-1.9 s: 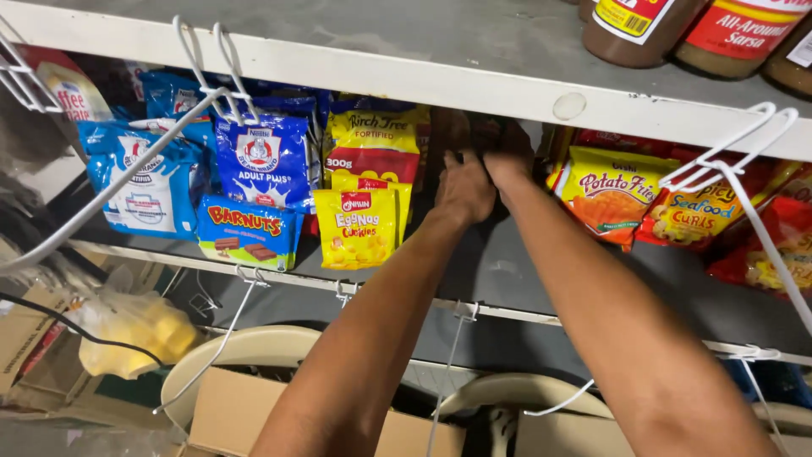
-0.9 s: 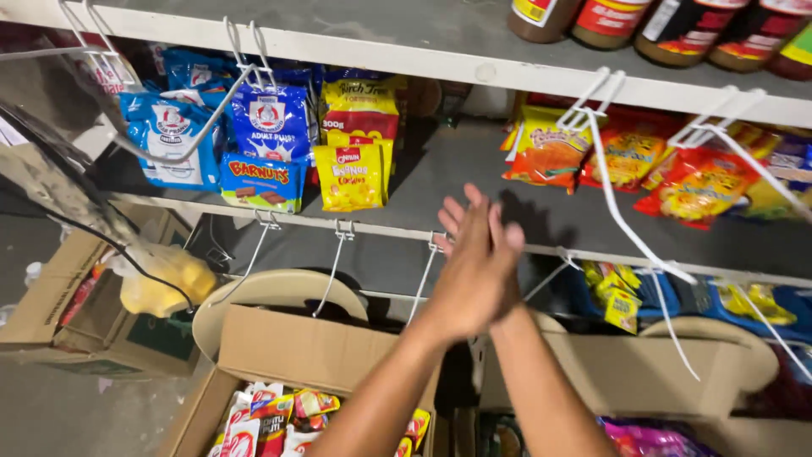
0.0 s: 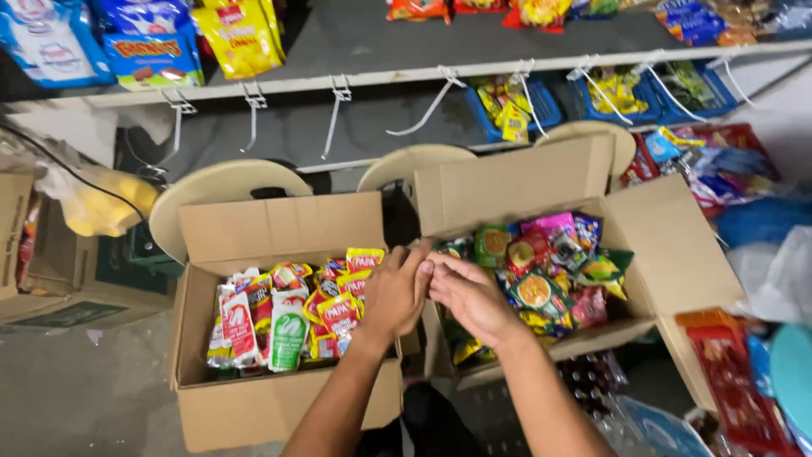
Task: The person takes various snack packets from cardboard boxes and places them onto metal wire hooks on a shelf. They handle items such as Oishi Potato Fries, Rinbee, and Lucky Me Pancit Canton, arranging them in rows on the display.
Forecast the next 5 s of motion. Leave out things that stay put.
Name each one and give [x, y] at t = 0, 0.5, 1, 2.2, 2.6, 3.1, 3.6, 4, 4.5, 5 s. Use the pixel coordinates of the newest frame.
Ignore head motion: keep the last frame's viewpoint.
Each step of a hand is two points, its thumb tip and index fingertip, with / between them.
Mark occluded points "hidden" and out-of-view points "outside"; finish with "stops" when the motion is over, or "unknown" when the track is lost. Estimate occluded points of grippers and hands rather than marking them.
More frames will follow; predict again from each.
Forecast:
light green Pancit Canton packet: hidden [475, 283] [471, 285] [481, 267] [498, 241] [523, 222] [413, 198] [347, 180] [297, 159] [344, 85]
left hand: [430, 271]/[433, 241] [448, 268]/[443, 262] [447, 274]/[443, 276] [468, 266]/[473, 271] [488, 242]/[478, 238] [508, 259]/[513, 224] [426, 240]/[407, 214] [306, 211]/[313, 192] [285, 226]/[286, 182] [290, 172]/[282, 142]
right hand: [443, 270]/[423, 258] [504, 253]/[495, 249] [484, 267]/[490, 265] [490, 260]/[485, 251] [510, 239]/[503, 227] [551, 206]/[508, 211] [466, 203]/[437, 193] [374, 214]/[373, 177] [339, 176]/[328, 151] [379, 126]/[366, 96]

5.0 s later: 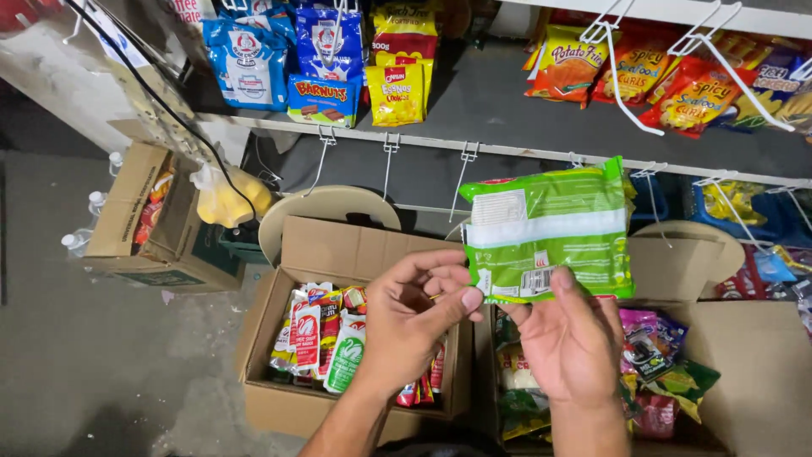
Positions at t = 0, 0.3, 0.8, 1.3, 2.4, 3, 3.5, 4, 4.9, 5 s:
light green Pancit Canton packet: [548, 236] [552, 245] [506, 211] [515, 200] [510, 196] [510, 197] [489, 171] [541, 178] [501, 183] [495, 181]
left hand: [468, 293]/[461, 257] [476, 292]/[470, 244] [478, 227]/[456, 218] [439, 228]/[450, 234] [478, 191]/[496, 177] [466, 178]/[503, 176] [486, 200]/[469, 156] [468, 191]/[453, 154] [447, 205]/[442, 192] [440, 200]/[435, 190]
right hand: [564, 276]/[553, 239] [588, 262]/[577, 215] [578, 237]/[563, 181] [557, 226]/[583, 162] [597, 221]/[602, 205] [563, 213]/[565, 178] [555, 216]/[540, 181] [603, 175]/[541, 157] [548, 209]/[557, 149] [546, 203]/[550, 152]

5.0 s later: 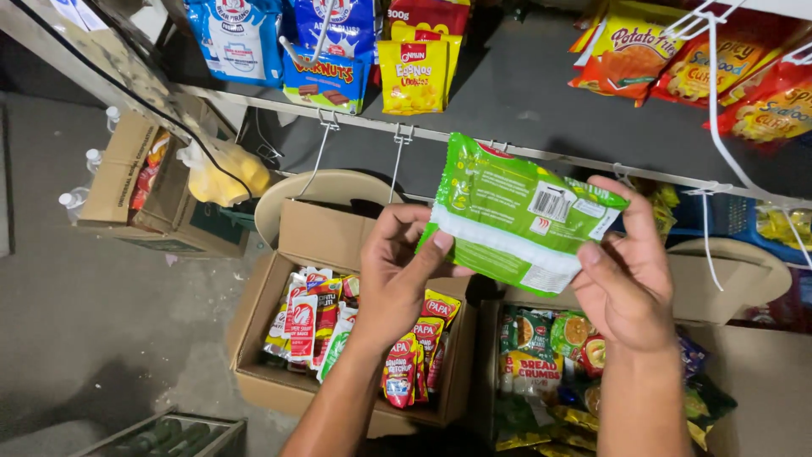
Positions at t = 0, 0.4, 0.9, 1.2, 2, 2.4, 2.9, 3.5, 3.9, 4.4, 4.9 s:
light green Pancit Canton packet: [520, 215] [455, 155] [476, 132] [481, 124] [521, 158] [535, 166] [505, 149] [520, 138] [538, 28] outside outside
left hand: [445, 235]/[441, 218] [397, 125]/[397, 113] [431, 74]/[422, 56] [437, 76]/[431, 61] [471, 219]/[469, 153] [495, 229]/[467, 205] [514, 179]/[506, 144] [483, 138]/[464, 103] [508, 35]/[488, 10] outside outside
right hand: [586, 251]/[599, 178] [518, 219]/[524, 198] [525, 226]/[537, 207] [537, 219]/[547, 205] [532, 199]/[550, 137] [546, 192]/[573, 133] [593, 153]/[604, 146] [548, 153]/[567, 114] [563, 44]/[586, 12] outside outside

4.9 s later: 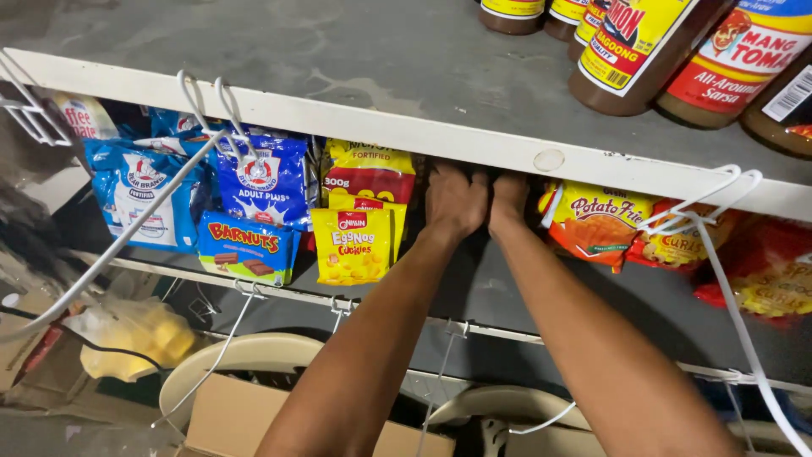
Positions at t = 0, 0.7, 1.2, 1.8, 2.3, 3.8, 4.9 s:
light green Pancit Canton packet: [495, 178] [481, 172] [472, 192] stops
left hand: [480, 170]/[437, 156] [477, 173]/[445, 170] [577, 453]/[528, 343] outside outside outside outside
right hand: [492, 163]/[500, 159] [476, 174]/[493, 176] [543, 346]/[490, 304] outside outside outside outside

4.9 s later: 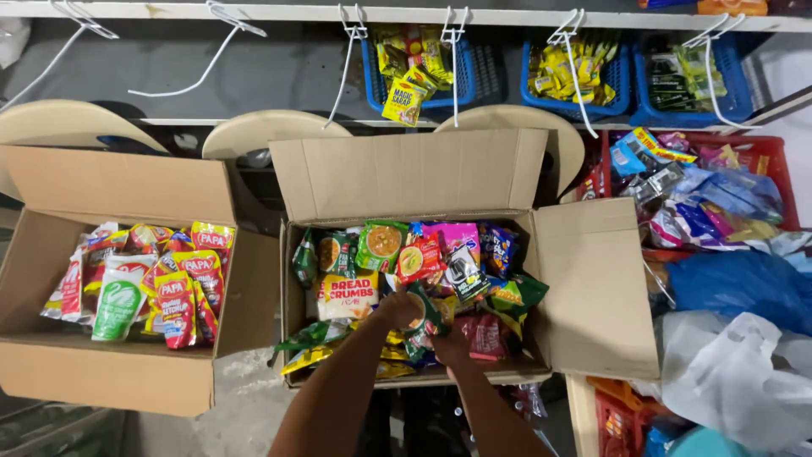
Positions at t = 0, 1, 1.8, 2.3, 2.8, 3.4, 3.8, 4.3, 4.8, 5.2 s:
dark green Pancit Canton packet: [422, 316] [406, 336] [92, 397] outside outside outside outside outside outside outside
left hand: [418, 300]/[404, 288] [365, 344]/[370, 303] [1, 420]/[46, 367] outside outside outside outside outside unknown
right hand: [426, 331]/[430, 328] [432, 343]/[435, 291] [132, 398]/[145, 336] outside outside outside outside outside outside outside

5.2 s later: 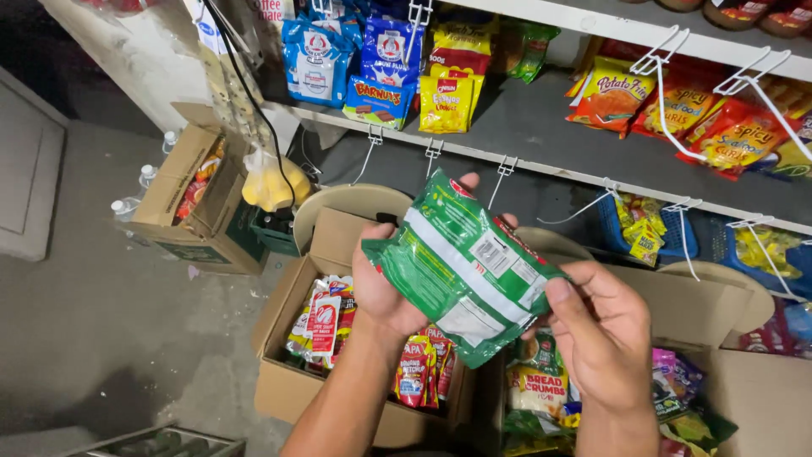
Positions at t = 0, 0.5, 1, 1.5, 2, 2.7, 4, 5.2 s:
dark green Pancit Canton packet: [464, 269] [544, 324] [549, 313] [546, 298] [534, 244] [532, 134] [522, 44] [516, 44]
left hand: [385, 223]/[479, 186] [515, 371]/[522, 321] [522, 357]/[519, 323] [511, 307]/[515, 277] [456, 228]/[489, 216] [512, 135]/[496, 93] [519, 75]/[513, 50] [518, 96]/[509, 57]
right hand: [560, 286]/[543, 276] [541, 263]/[526, 227] [530, 246]/[515, 215] [569, 247]/[523, 248] [571, 268]/[599, 212] [539, 161]/[565, 136] [527, 64]/[546, 48] [527, 81]/[552, 61]

